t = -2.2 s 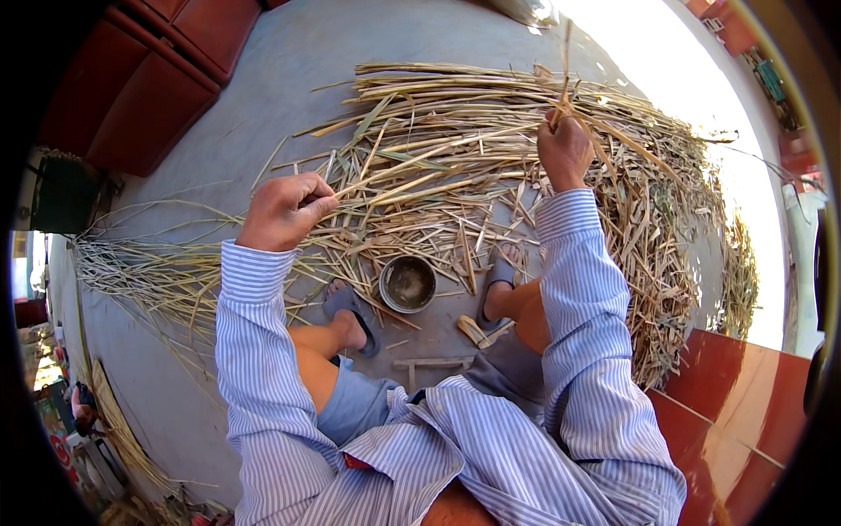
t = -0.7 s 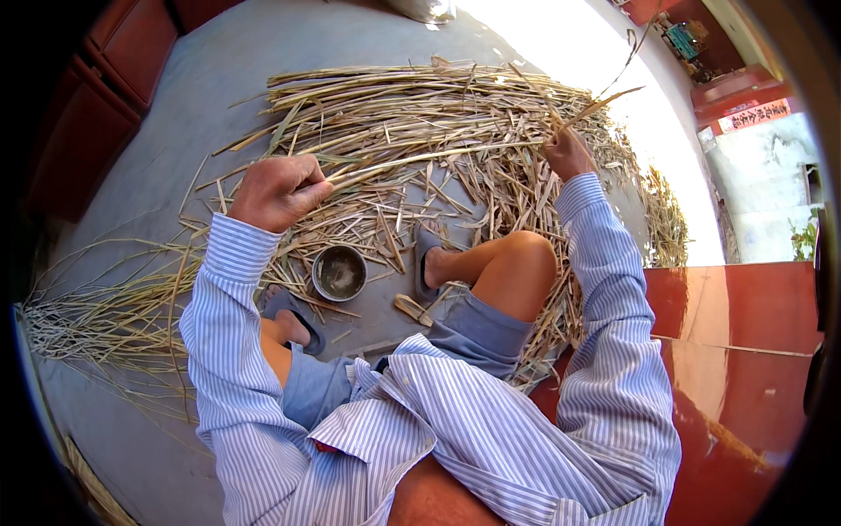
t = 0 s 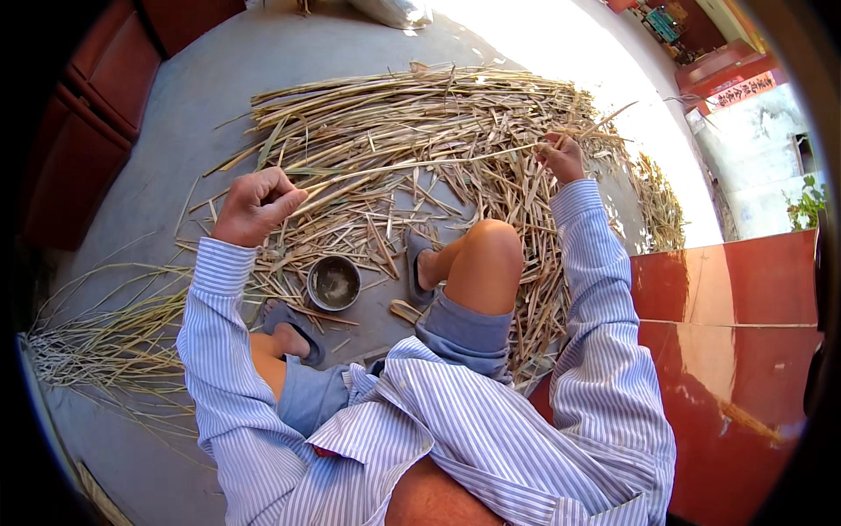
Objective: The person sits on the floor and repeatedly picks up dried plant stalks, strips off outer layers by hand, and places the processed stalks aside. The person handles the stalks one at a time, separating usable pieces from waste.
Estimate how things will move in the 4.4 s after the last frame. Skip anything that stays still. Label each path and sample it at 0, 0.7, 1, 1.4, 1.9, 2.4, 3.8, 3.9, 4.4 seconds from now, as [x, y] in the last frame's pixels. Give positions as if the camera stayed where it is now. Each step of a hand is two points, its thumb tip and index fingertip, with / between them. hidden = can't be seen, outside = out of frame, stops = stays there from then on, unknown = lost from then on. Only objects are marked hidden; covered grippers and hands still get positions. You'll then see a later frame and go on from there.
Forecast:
thin pale dried stalk: [313, 189] [304, 198] [300, 205] [318, 197] [309, 213] [258, 249] [271, 248] hidden hidden
left hand: [302, 195]/[290, 204] [294, 202]/[280, 209] [294, 210]/[280, 216] [322, 205]/[307, 207] [323, 210]/[307, 210] [273, 254]/[264, 244] [291, 253]/[282, 254] [289, 269]/[282, 264] [287, 275]/[282, 248]
right hand: [541, 140]/[543, 137] [529, 147]/[527, 146] [522, 157]/[525, 157] [579, 183]/[580, 189] [439, 125]/[428, 124] [510, 124]/[505, 128] [351, 248]/[356, 246] [353, 241]/[359, 244] [350, 168]/[359, 163]

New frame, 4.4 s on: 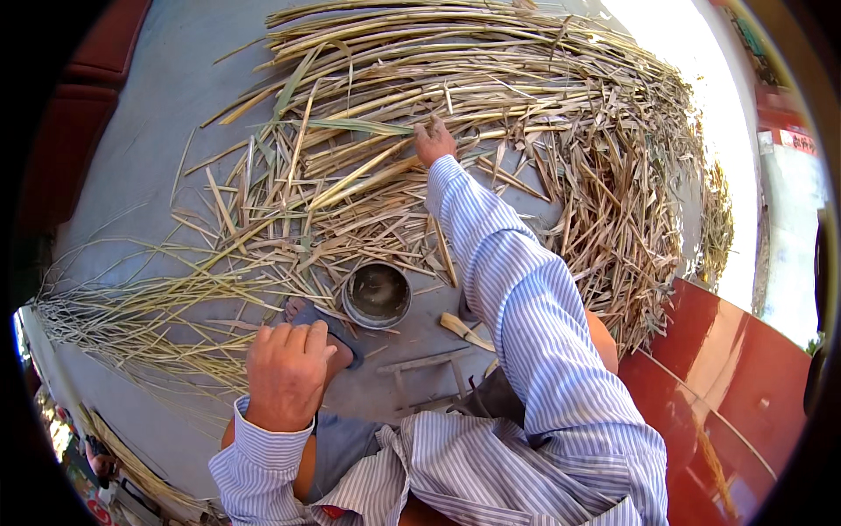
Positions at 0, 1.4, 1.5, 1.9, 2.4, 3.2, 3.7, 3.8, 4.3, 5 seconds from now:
long slender dried stalk: [440, 129] [495, 150] [489, 143] [493, 178] [397, 184] [354, 150] [344, 177] [322, 188] [316, 220] [322, 240]
left hand: [329, 358]/[321, 326] [306, 258]/[274, 254] [322, 240]/[290, 235] [435, 247]/[382, 217] [274, 310]/[234, 294] [227, 287]/[194, 288] [280, 255]/[248, 255] [270, 271]/[239, 271] [262, 296]/[225, 298] [354, 284]/[304, 294]
right hand: [418, 127]/[431, 119] [608, 114]/[584, 122] [604, 104]/[578, 113] [536, 125]/[512, 137] [603, 111]/[587, 111] [607, 105]/[594, 102] [637, 112]/[621, 111] [623, 111]/[602, 112] [595, 89]/[571, 98] [597, 104]/[599, 128]

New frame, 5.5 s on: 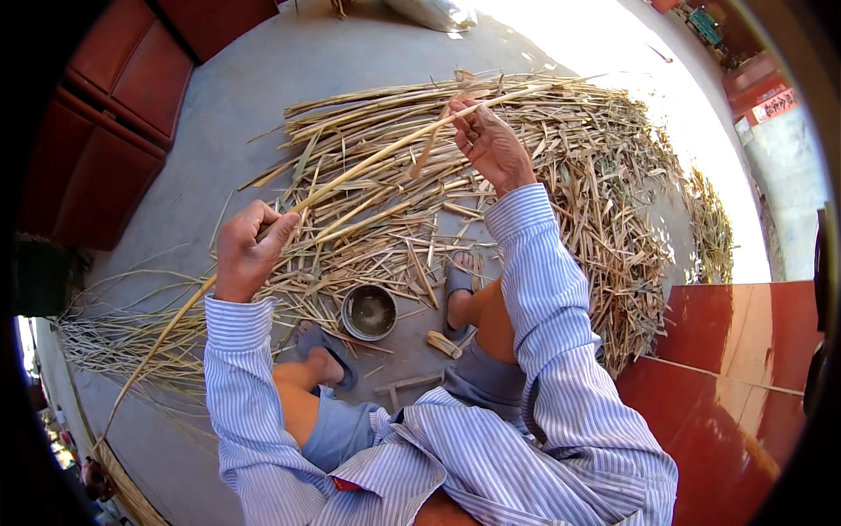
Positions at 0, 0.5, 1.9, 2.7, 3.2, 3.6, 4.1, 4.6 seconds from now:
long slender dried stalk: [305, 204] [280, 202] [298, 211] [285, 234] [287, 228] [284, 240] [288, 237] [278, 244]
left hand: [295, 220]/[277, 230] [228, 236]/[213, 242] [296, 219]/[283, 220] [271, 256]/[258, 261] [285, 239]/[273, 241] [275, 255]/[262, 260] [280, 255]/[266, 262] [265, 265]/[253, 270]
right hand: [484, 106]/[467, 100] [532, 112]/[525, 121] [401, 132]/[391, 142] [440, 109]/[428, 119] [400, 131]/[385, 140] [451, 115]/[445, 114] [401, 135]/[398, 132] [452, 107]/[448, 115]

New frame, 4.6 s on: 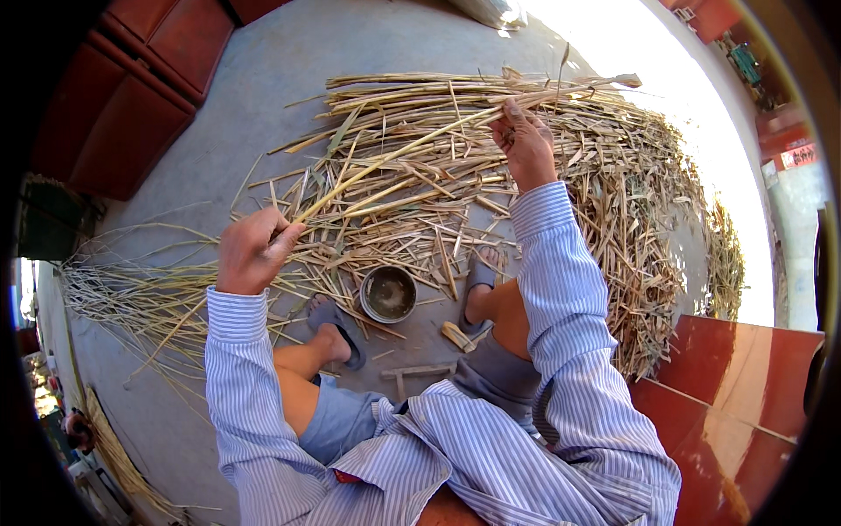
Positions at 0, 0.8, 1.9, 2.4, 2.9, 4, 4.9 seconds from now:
long slender dried stalk: [315, 208] [346, 185] [357, 184] [351, 190] [343, 174] [354, 173] [322, 208]
left hand: [299, 228]/[285, 232] [335, 197]/[318, 207] [339, 202]/[323, 202] [330, 206]/[315, 208] [335, 191]/[316, 194] [365, 177]/[354, 177] [317, 215]/[306, 214]
right hand: [510, 99]/[504, 106] [458, 122]/[452, 126] [571, 104]/[566, 111] [567, 109]/[557, 121] [616, 140]/[623, 155] [504, 105]/[494, 115] [629, 151]/[617, 147]

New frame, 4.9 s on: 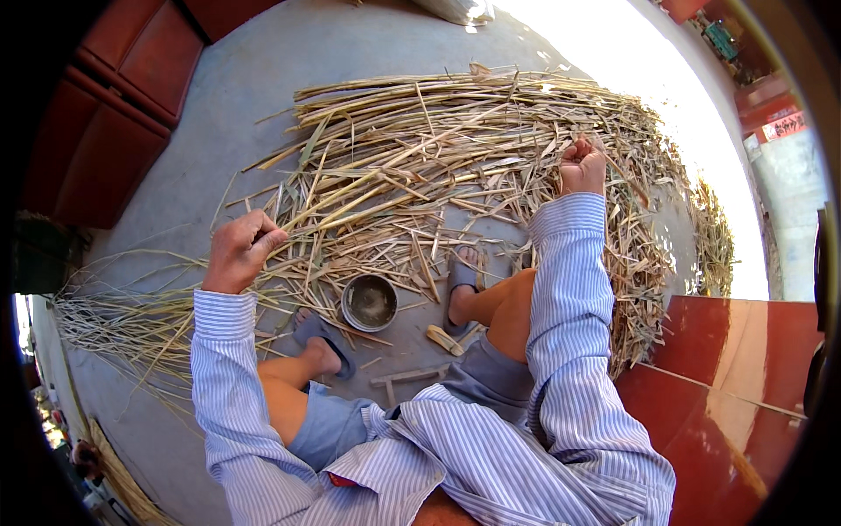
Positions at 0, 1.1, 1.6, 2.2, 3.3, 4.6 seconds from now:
long slender dried stalk: [286, 227] [289, 242] [287, 247] [219, 270] [202, 311] hidden
left hand: [282, 235]/[271, 235] [285, 253]/[274, 250] [284, 261]/[274, 257] [263, 246]/[249, 243] [270, 271]/[263, 275] [302, 253]/[295, 226]
right hand: [599, 137]/[586, 134] [489, 117]/[476, 123] [575, 127]/[566, 132] [517, 134]/[514, 139] [245, 282]/[241, 290] [391, 155]/[388, 160]

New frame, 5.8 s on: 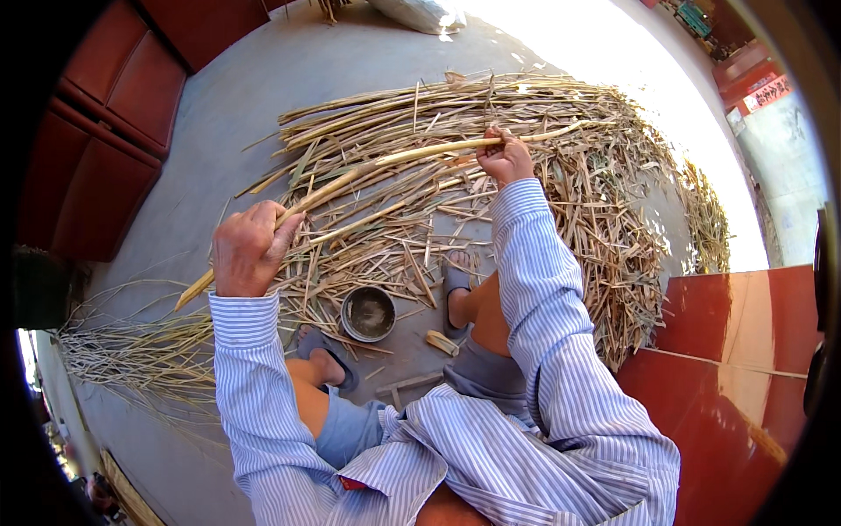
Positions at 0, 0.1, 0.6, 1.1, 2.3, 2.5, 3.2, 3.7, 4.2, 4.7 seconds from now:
thick yellow dried stalk: [392, 159] [369, 161] [345, 172] [335, 171] [331, 167] [329, 188] [295, 203] [284, 197] [296, 182] [318, 183]
left hand: [295, 214]/[276, 215] [295, 206]/[277, 203] [296, 203]/[273, 213] [293, 195]/[266, 203] [247, 199]/[228, 213] [326, 189]/[301, 197] [230, 237]/[215, 243] [270, 221]/[253, 213] [276, 200]/[260, 198] [254, 225]/[238, 221]
right hand: [496, 126]/[490, 126] [467, 125]/[456, 128] [434, 129]/[417, 131] [508, 123]/[494, 125] [435, 134]/[421, 139] [387, 155]/[373, 164] [484, 121]/[475, 123] [434, 127]/[431, 133] [542, 138]/[532, 143] [460, 123]/[449, 127]

